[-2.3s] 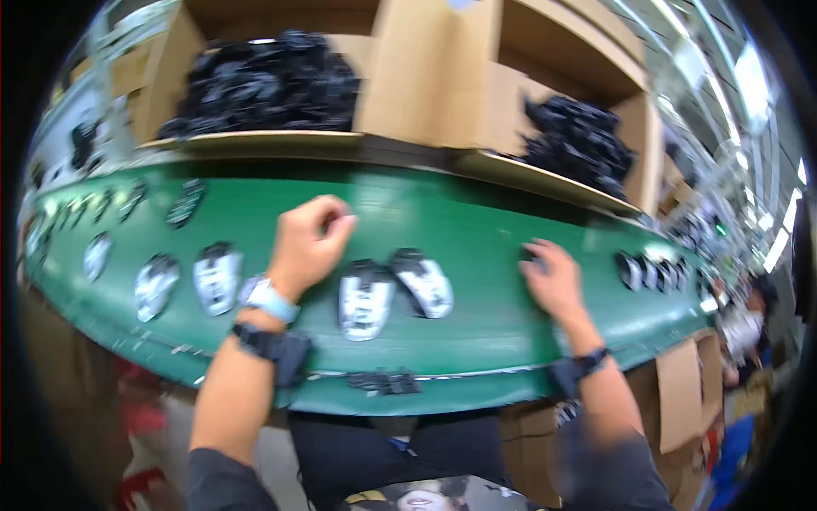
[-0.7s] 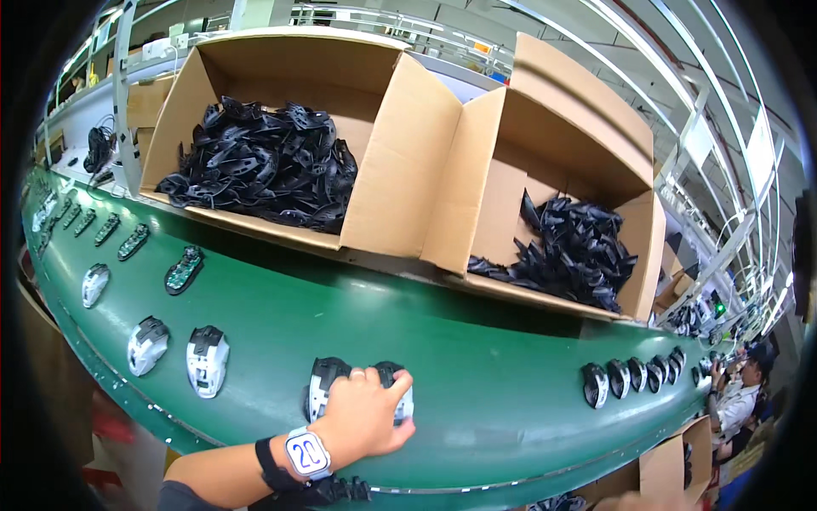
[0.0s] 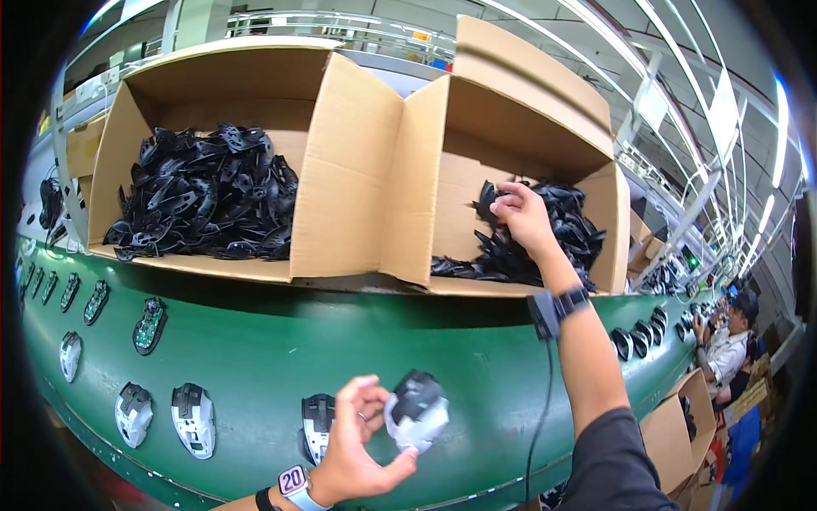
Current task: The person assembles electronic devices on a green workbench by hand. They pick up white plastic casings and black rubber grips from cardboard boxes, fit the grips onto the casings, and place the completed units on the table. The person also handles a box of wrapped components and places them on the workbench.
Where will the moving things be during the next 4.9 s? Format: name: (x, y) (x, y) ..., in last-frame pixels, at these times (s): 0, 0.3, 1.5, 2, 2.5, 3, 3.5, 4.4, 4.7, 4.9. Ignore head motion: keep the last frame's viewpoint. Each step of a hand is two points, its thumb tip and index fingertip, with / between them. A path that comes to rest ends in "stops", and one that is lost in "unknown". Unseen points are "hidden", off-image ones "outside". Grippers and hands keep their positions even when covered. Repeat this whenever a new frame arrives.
white and black mouse casing: (416, 411) (377, 402) (429, 404) (434, 412) (435, 428) (437, 412) (428, 426) (454, 386) (502, 385) (539, 410)
mouse base with green circuit board: (149, 324) (149, 324) (149, 324) (149, 324) (149, 324) (149, 324) (149, 324) (175, 312) (320, 333) (447, 374)
black rubber side grip: (488, 202) (461, 393) (408, 428) (402, 437) (391, 454) (401, 436) (388, 453) hidden hidden hidden
left hand: (415, 454)/(372, 377) (393, 435)/(368, 360) (389, 435)/(388, 397) (358, 409)/(384, 389) (342, 409)/(375, 387) (344, 415)/(376, 400) (341, 415)/(367, 395) (190, 329)/(159, 297) (327, 349)/(291, 311) (454, 388)/(420, 349)
right hand: (495, 211)/(495, 194) (475, 393)/(462, 352) (425, 443)/(452, 363) (403, 456)/(449, 383) (395, 466)/(446, 398) (416, 466)/(438, 366) (389, 476)/(435, 389) (429, 375)/(427, 340) (479, 383)/(483, 354) (523, 417)/(525, 394)

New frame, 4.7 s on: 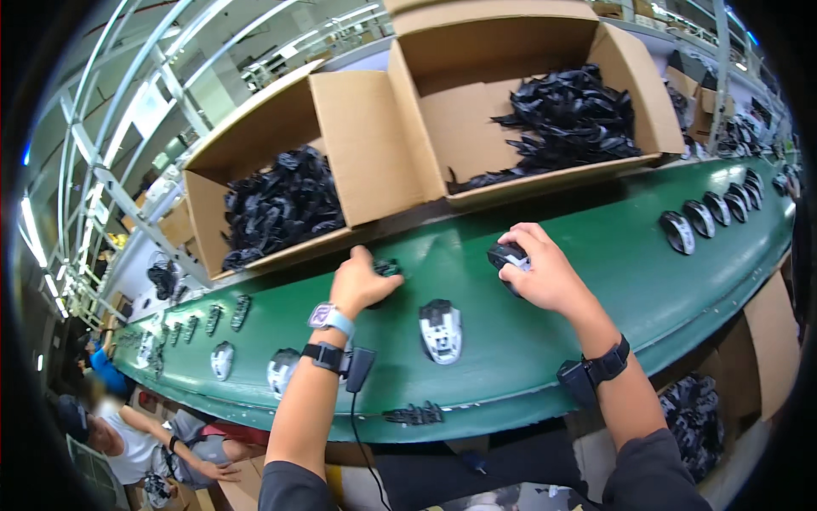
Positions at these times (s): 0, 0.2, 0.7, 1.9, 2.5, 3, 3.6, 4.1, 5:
white and black mouse casing: (511, 264) (577, 289) (580, 289) hidden hidden hidden (658, 255) (658, 255) hidden
mouse base with green circuit board: (386, 272) (494, 274) (529, 291) hidden hidden hidden hidden hidden hidden
large, nearly empty cardboard box: (220, 479) (220, 479) (220, 479) (220, 479) outside outside outside stops
left hand: (393, 282)/(361, 264) (502, 286)/(465, 259) (397, 293)/(391, 289) (424, 392)/(409, 386) outside outside (362, 504)/(361, 509) (344, 420)/(337, 419) (439, 334)/(434, 312)
right hand: (508, 271)/(506, 245) (572, 301)/(568, 277) (572, 295)/(569, 272) (659, 221)/(658, 206) unknown

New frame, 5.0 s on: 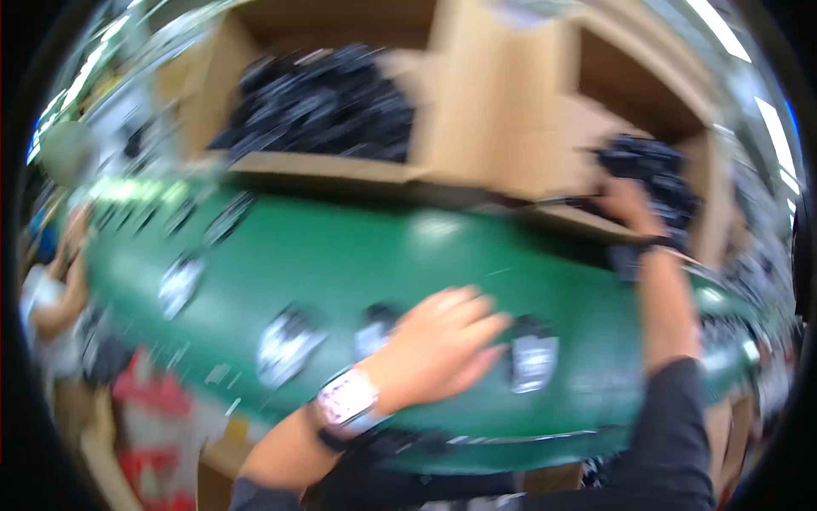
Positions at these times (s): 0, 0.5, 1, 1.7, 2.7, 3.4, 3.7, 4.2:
cardboard box of white casings: (263, 366) (263, 366) (263, 366) (293, 337) (273, 367) (229, 416) (218, 459) (191, 510)
left hand: (493, 353)/(502, 326) (289, 468)/(283, 462) (289, 403)/(286, 401) (307, 382)/(302, 379) (307, 414)/(304, 411) (270, 474)/(266, 467) outside outside

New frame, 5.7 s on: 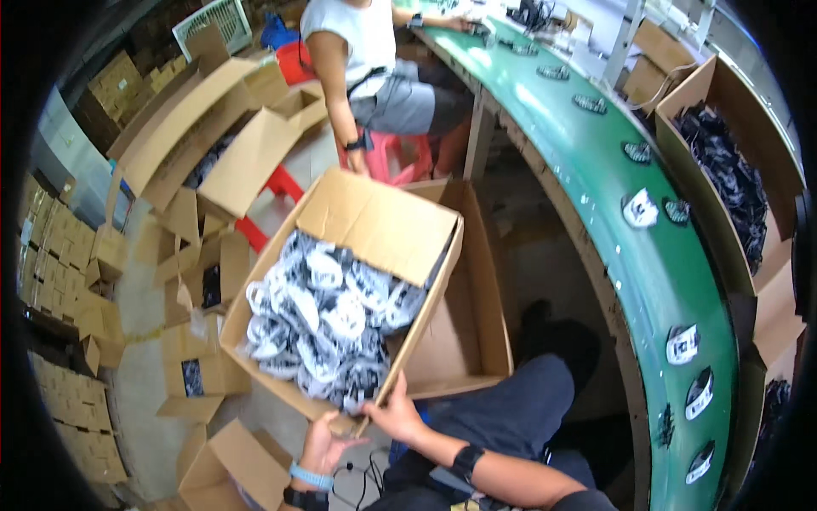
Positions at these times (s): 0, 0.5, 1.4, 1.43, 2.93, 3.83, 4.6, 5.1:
white and black mouse casing: (700, 462) (700, 462) (700, 462) (700, 462) (700, 462) (700, 462) (703, 482) (676, 416)
cardboard box of white casings: (342, 300) (350, 295) (435, 312) (435, 310) (429, 302) (453, 296) (590, 419) (590, 419)
left hand: (337, 413)/(346, 405) (334, 427)/(337, 419) (315, 359)/(307, 341) (319, 320)/(310, 312) (372, 236)/(359, 254) (370, 213)/(358, 211) (672, 454)/(689, 441) (679, 440)/(692, 402)
right hand: (360, 404)/(396, 376) (430, 231)/(443, 215) (550, 375)/(568, 366) (550, 374)/(568, 364) (550, 379)/(564, 373) (540, 348)/(555, 333) (694, 481)/(707, 480) (764, 416)/(764, 414)

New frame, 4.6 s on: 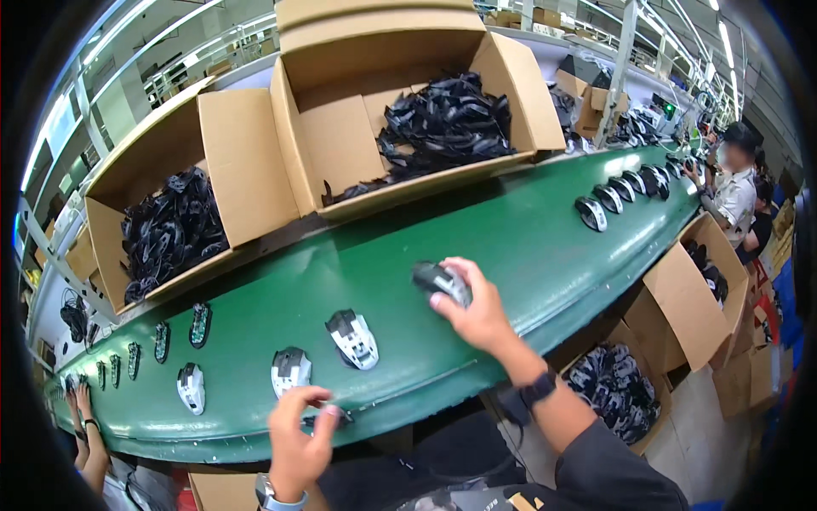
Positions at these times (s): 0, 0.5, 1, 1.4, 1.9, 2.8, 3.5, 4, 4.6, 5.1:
white and black mouse casing: (442, 284) (303, 396) (304, 415) (322, 429) (330, 501) (332, 479) (326, 458) (456, 352) (528, 240) (528, 240)
white and black mouse casing: (351, 339) (351, 339) (351, 339) (351, 339) (351, 339) (351, 339) (351, 339) (351, 339) (351, 339) (262, 333)
black rubber side grip: hidden hidden (395, 132) (343, 392) (366, 502) (351, 497) (324, 450) hidden hidden hidden
left hand: (334, 420)/(324, 394) (315, 416)/(296, 375) (297, 443)/(292, 402) (299, 432)/(334, 416) (319, 483)/(347, 474) (313, 501)/(311, 466) (345, 480)/(328, 484) (396, 466)/(399, 464) (320, 442)/(315, 438) (275, 362)/(228, 310)
right hand: (430, 311)/(444, 271) (401, 152)/(400, 150) (392, 133)/(397, 129) (389, 409)/(360, 384) outside/(350, 504) (347, 510)/(322, 446) (347, 481)/(332, 418) (445, 362)/(447, 329) (434, 295)/(436, 253) (253, 337)/(239, 291)

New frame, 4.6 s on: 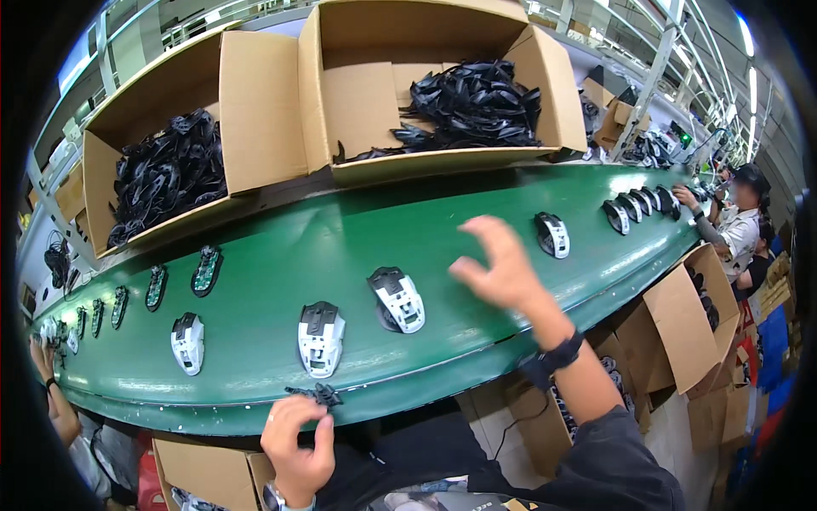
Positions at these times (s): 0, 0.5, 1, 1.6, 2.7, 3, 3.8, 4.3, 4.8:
white and black mouse casing: (397, 299) (262, 287) (237, 269) (279, 285) (275, 277) (282, 284) (271, 294) (269, 314) (295, 272)
black rubber side grip: hidden hidden hidden (296, 299) (290, 281) (280, 294) (266, 317) (257, 335) hidden
left hand: (323, 421)/(319, 415) (287, 323)/(235, 257) (230, 299)/(215, 257) (253, 288)/(271, 273) (246, 282)/(267, 268) (245, 289)/(273, 266) (238, 314)/(247, 276) (229, 332)/(244, 300) (301, 349)/(293, 329)
right hand: (459, 271)/(466, 228) (266, 290)/(256, 234) (356, 145)/(361, 138) (307, 298)/(286, 285) (295, 298)/(291, 265) (279, 320)/(277, 278) (264, 329)/(259, 262) (261, 348)/(259, 263) (277, 286)/(287, 236)

